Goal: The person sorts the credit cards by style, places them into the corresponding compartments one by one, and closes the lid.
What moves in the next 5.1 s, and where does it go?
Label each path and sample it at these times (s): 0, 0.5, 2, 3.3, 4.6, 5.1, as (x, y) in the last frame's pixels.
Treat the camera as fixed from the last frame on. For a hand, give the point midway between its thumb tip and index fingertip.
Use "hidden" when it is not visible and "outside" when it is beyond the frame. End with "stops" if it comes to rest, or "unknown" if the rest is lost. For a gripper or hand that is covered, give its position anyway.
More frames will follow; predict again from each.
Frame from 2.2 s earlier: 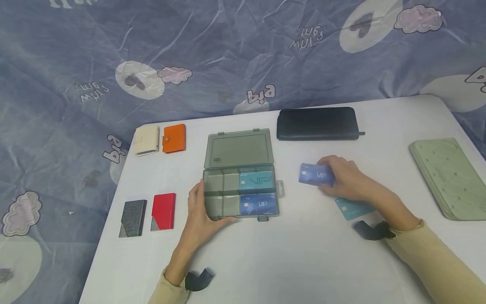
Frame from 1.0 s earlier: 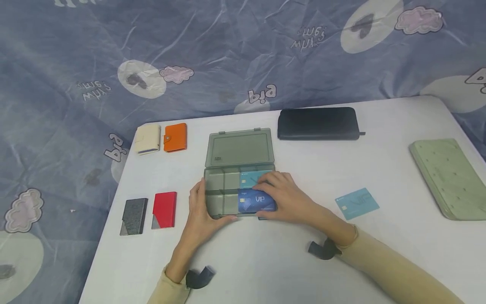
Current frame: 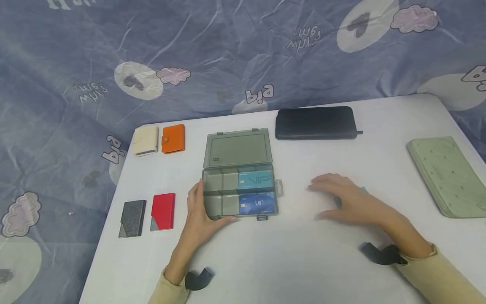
teal VIP card: (354, 203) (355, 203) (352, 199) (258, 173) (254, 178) (255, 177)
left hand: (223, 198) (223, 198) (223, 198) (223, 198) (223, 198) (220, 188)
right hand: (319, 202) (357, 206) (346, 202) (258, 177) (266, 174) (274, 162)

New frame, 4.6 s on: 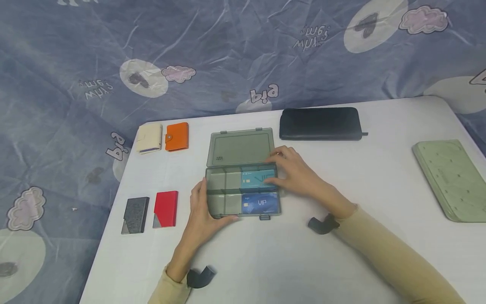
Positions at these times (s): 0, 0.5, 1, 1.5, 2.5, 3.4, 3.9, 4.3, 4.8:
translucent green compartment box with hinged lid: (242, 173) (242, 174) (241, 171) (241, 167) (241, 185) stops
left hand: (226, 197) (223, 187) (216, 163) (216, 163) (206, 170) (213, 183) (225, 200) (223, 207) (222, 206)
right hand: (270, 174) (278, 162) (277, 161) (276, 157) (283, 165) (278, 183) (276, 200) (271, 200) (267, 203)

